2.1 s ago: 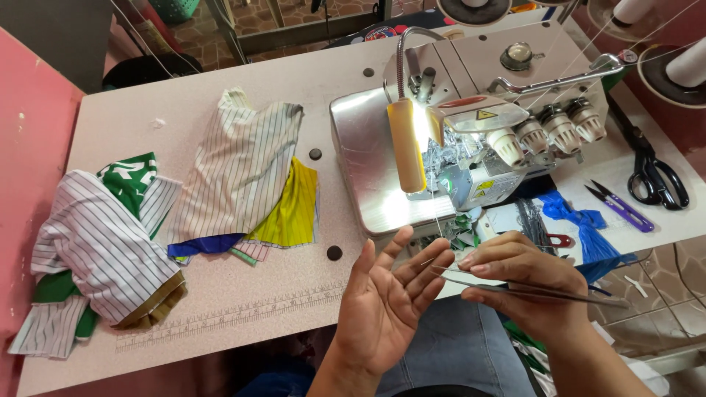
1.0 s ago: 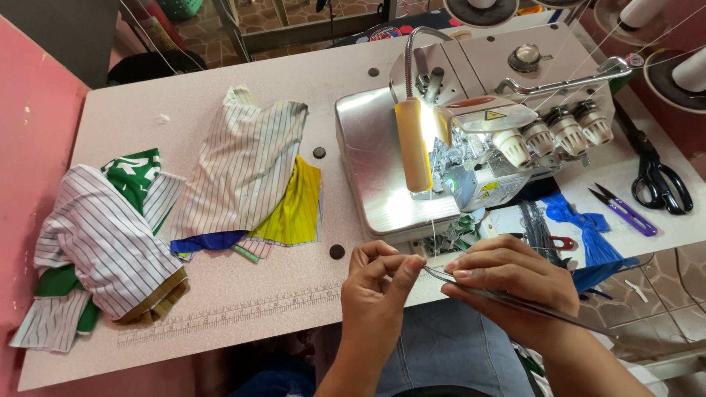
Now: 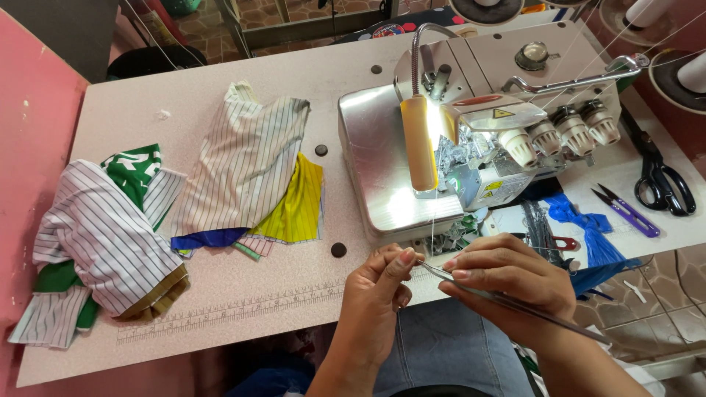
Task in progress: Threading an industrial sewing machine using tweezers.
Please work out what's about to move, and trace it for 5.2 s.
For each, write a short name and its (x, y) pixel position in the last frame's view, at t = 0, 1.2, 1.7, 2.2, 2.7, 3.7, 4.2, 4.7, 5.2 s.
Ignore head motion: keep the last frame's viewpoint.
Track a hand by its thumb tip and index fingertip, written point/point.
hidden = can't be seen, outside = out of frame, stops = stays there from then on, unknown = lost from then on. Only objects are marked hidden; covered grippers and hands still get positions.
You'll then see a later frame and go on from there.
long metal tweezers: (512, 303) (484, 229) (479, 225) (476, 223) (474, 224) (469, 229) (468, 228) (494, 236) (536, 260)
left hand: (408, 255)/(418, 258) (413, 189)/(409, 183) (411, 186)/(409, 182) (412, 186)/(409, 185) (412, 188)/(408, 185) (413, 188)/(405, 175) (414, 187)/(407, 175) (412, 187)/(406, 172) (421, 191)/(420, 187)
right hand: (439, 293)/(456, 278) (455, 185)/(463, 201) (449, 178)/(460, 200) (448, 176)/(458, 198) (447, 177)/(458, 198) (446, 182)/(454, 200) (444, 183)/(456, 199) (458, 189)/(467, 202) (472, 218)/(497, 220)

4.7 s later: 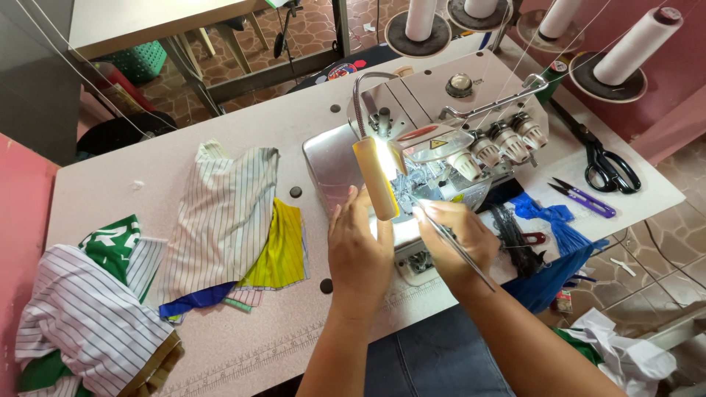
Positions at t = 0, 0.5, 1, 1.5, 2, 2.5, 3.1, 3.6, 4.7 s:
long metal tweezers: (457, 247) (496, 263) (533, 232) (555, 231) (495, 258) (465, 289) (467, 287) (463, 290) (464, 307)
white thread strand: hidden hidden hidden hidden (334, 236) (387, 250) (392, 250) stops
left hand: (378, 214)/(370, 202) (383, 219)/(384, 214) (427, 243)/(420, 222) (386, 254)/(375, 247) (298, 271)/(300, 269) (371, 273)/(371, 270) (374, 273)/(368, 265) (370, 277)/(369, 257) (379, 270)/(376, 272)
right hand: (417, 211)/(427, 221) (435, 235)/(456, 233) (493, 216)/(497, 218) (508, 228)/(526, 209) (452, 272)/(462, 245) (411, 300)/(424, 283) (414, 291)/(429, 283) (410, 293)/(424, 288) (406, 301)/(415, 292)

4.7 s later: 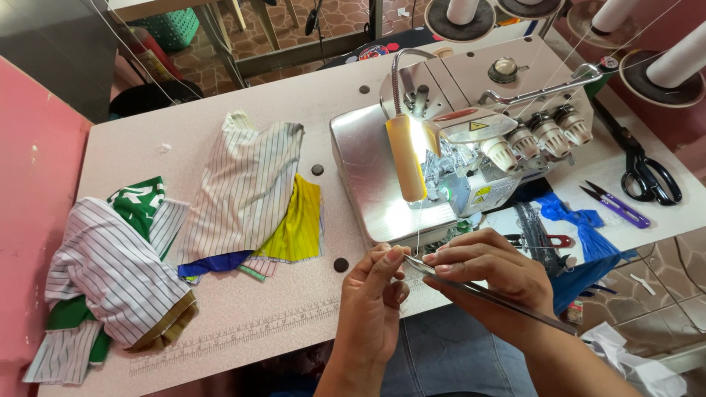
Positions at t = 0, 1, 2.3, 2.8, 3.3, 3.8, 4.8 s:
long metal tweezers: (489, 296) (487, 224) (472, 222) stops
left hand: (400, 253)/(396, 255) (418, 192)/(402, 166) (416, 194)/(402, 169) stops
right hand: (428, 285)/(439, 275) (453, 196)/(465, 197) (444, 192)/(455, 205) stops

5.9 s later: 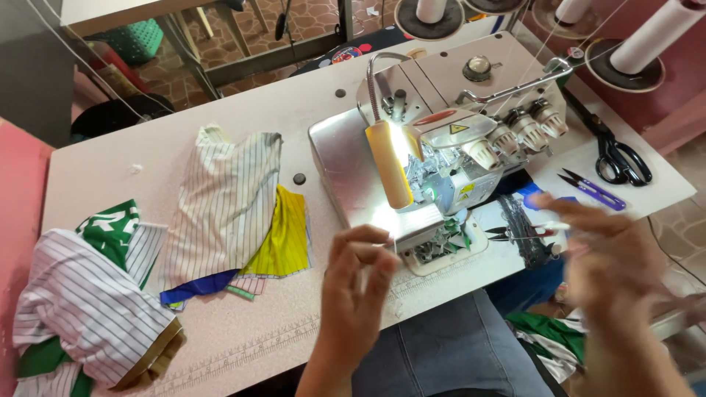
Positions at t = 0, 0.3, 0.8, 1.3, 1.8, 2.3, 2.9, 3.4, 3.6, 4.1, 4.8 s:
long metal tweezers: (606, 205) (638, 201) (655, 213) (581, 318) (669, 229) (613, 252) (540, 281) (518, 278) (512, 280) (515, 294) (511, 303)
purple thread snips: (595, 191) (595, 191) (618, 183) (513, 270) (605, 198) (599, 191) stops
white thread strand: hidden (424, 242) (429, 252) (434, 262) (429, 257) (429, 260) (431, 261) (431, 255) (429, 246) stops
left hand: (390, 256)/(394, 258) (426, 279)/(428, 283) (445, 309)/(450, 317) (410, 263)/(426, 269) (397, 263)/(414, 265) (367, 267)/(395, 251) (368, 268)/(396, 253) (366, 268)/(394, 253) (399, 275)/(400, 254) (416, 268)/(416, 266) (411, 266)/(417, 267)
right hand: (565, 238)/(560, 230) (634, 199)/(625, 180) (631, 202)/(626, 198) (500, 292)/(508, 259) (576, 216)/(584, 205) (640, 173)/(640, 176) (482, 285)/(490, 254) (462, 282)/(476, 269) (465, 287)/(479, 277) (460, 298)/(470, 288) (458, 304)/(470, 293)

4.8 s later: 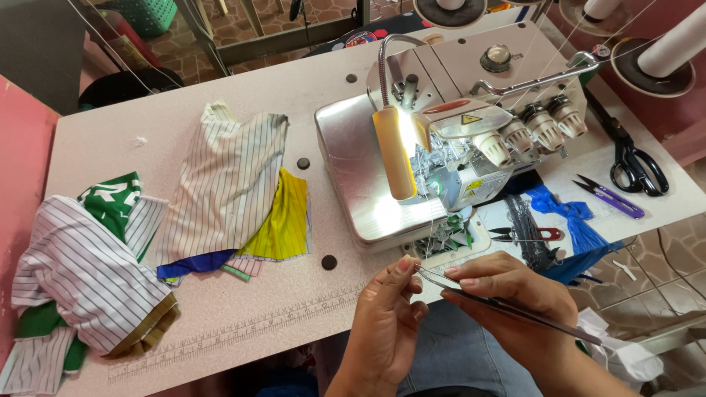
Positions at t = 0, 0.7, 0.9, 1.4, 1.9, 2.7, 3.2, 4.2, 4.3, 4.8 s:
long metal tweezers: (507, 308) (513, 286) (517, 269) (563, 259) (562, 261) (533, 256) (520, 283) (461, 296) (461, 297) (479, 287)
white thread strand: (428, 243) (432, 233) (431, 218) hidden hidden (339, 207) (351, 230) (384, 246) (384, 246) (397, 246)
left hand: (407, 262)/(414, 262) (381, 261)/(399, 253) (372, 253)/(370, 238) (402, 206)/(433, 187) (399, 250)/(396, 243) (270, 261)/(271, 254) (299, 253)/(313, 251) (376, 243)/(392, 248) (376, 244)/(392, 248) (365, 241)/(394, 239)
right hand: (452, 304)/(466, 294) (458, 285)/(483, 277) (464, 266)/(489, 260) (515, 266)/(535, 240) (513, 271)/(532, 240) (483, 270)/(494, 236) (459, 286)/(471, 264) (411, 290)/(414, 275) (411, 290)/(414, 275) (419, 274)/(433, 269)

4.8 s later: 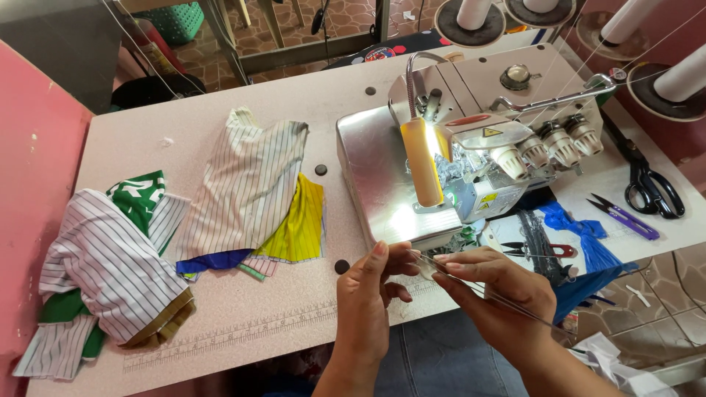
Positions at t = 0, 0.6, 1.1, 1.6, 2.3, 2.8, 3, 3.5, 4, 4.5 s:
long metal tweezers: (494, 296) (474, 304) (469, 311) (467, 313) (502, 282) (489, 233) (488, 232) (486, 231) stops
white thread strand: (414, 253) (398, 252) (399, 253) (401, 254) hidden hidden hidden hidden hidden hidden
left hand: (381, 247)/(410, 247) (390, 247)/(402, 253) (392, 249)/(402, 253) (392, 248)/(402, 254) (366, 246)/(372, 232) (417, 204)/(407, 158) stops
right hand: (435, 280)/(449, 276) (424, 292)/(437, 281) (422, 294)/(429, 283) (426, 298)/(428, 285) (452, 260)/(468, 258) (458, 204)/(469, 210) (460, 199)/(467, 208) (457, 200)/(466, 210) stops

